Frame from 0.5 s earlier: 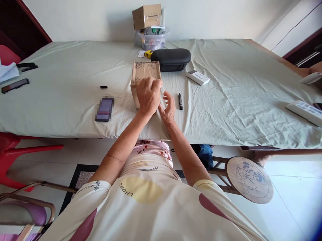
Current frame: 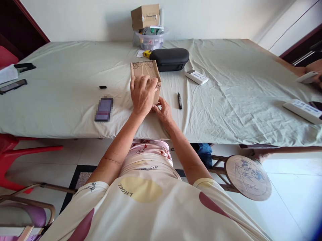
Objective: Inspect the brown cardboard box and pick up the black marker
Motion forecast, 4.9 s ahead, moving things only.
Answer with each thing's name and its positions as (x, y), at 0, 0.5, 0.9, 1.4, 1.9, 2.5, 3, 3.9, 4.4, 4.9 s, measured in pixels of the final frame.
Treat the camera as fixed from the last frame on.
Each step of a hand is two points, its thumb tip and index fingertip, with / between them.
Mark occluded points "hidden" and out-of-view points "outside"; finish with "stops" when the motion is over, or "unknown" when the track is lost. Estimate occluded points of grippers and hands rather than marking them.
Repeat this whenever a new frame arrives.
black marker: (180, 101) (180, 101) (178, 99) (176, 98) (177, 96) (158, 112) (159, 115) (158, 111) (159, 110) (173, 106)
left hand: (155, 87)/(158, 82) (155, 86)/(156, 85) (154, 85)/(157, 83) (157, 84)/(154, 84) (156, 84)/(155, 82) (155, 85)/(153, 81) (154, 86)/(152, 82) (149, 88)/(149, 81) (154, 87)/(151, 81) (155, 88)/(154, 81)
right hand: (151, 104)/(153, 96) (161, 99)/(161, 95) (176, 103)/(178, 97) (173, 104)/(172, 101) (170, 98)/(175, 91) (162, 105)/(158, 101) (163, 108)/(156, 107) (165, 108)/(160, 104) (165, 106)/(161, 105) (169, 102)/(166, 95)

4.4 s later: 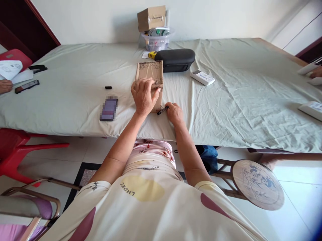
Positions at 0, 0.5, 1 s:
black marker: (163, 110) (177, 107) (166, 106)
right hand: (169, 107)/(165, 106) (173, 103)/(170, 96) (161, 103)/(157, 98)

